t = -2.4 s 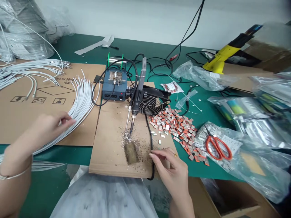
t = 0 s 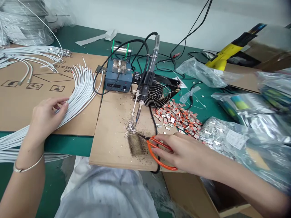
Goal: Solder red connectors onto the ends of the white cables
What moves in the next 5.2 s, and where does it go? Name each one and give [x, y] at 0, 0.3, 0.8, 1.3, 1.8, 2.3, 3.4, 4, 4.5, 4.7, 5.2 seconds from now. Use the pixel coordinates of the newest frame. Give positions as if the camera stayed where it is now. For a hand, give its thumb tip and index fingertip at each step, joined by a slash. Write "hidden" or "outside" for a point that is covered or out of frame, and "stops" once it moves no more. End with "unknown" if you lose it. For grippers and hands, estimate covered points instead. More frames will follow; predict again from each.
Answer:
orange-handled scissors: [179, 146] [154, 148] [157, 150] [158, 152] [156, 148] [154, 140] [156, 145] [159, 148] [157, 148] stops

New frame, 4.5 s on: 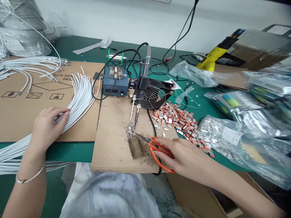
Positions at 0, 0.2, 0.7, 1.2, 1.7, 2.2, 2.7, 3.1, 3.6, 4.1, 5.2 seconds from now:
orange-handled scissors: [157, 150] [157, 150] [156, 148] [156, 146] [155, 147] [152, 142] [150, 141] [151, 141] [161, 147] [162, 146] [158, 147]
right hand: [155, 149]/[161, 154] [155, 149]/[160, 154] [154, 147]/[160, 153] [154, 147]/[160, 151] [154, 153]/[157, 148] [151, 143]/[156, 144] [146, 142]/[148, 144] [146, 142]/[152, 145] [156, 149]/[160, 155] [156, 148]/[160, 152] [151, 147]/[154, 151]

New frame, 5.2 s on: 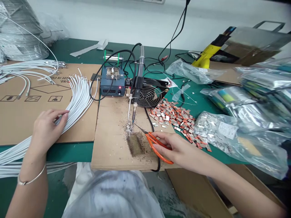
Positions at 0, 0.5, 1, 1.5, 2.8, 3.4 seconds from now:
orange-handled scissors: [156, 144] [153, 144] [150, 145] [150, 144] [153, 148] [157, 150]
right hand: [149, 144]/[152, 148] [150, 143]/[147, 141] [148, 145]/[145, 139] [150, 144]/[147, 138] [150, 146]/[148, 146] [155, 148]/[153, 147]

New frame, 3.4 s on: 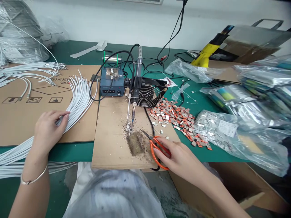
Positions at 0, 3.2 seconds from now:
left hand: [68, 115]/[69, 114] [112, 70]/[112, 72]
right hand: [155, 147]/[153, 146] [115, 83]/[117, 75]

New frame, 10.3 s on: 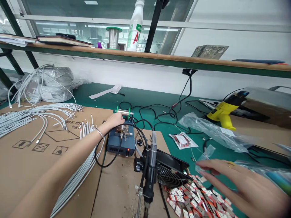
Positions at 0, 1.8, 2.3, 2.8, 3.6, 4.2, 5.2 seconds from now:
left hand: [123, 121]/[122, 124] [123, 120]/[123, 121] [124, 115]/[121, 116] unknown
right hand: [202, 170]/[191, 164] [122, 139]/[125, 132] [122, 139]/[124, 129] unknown

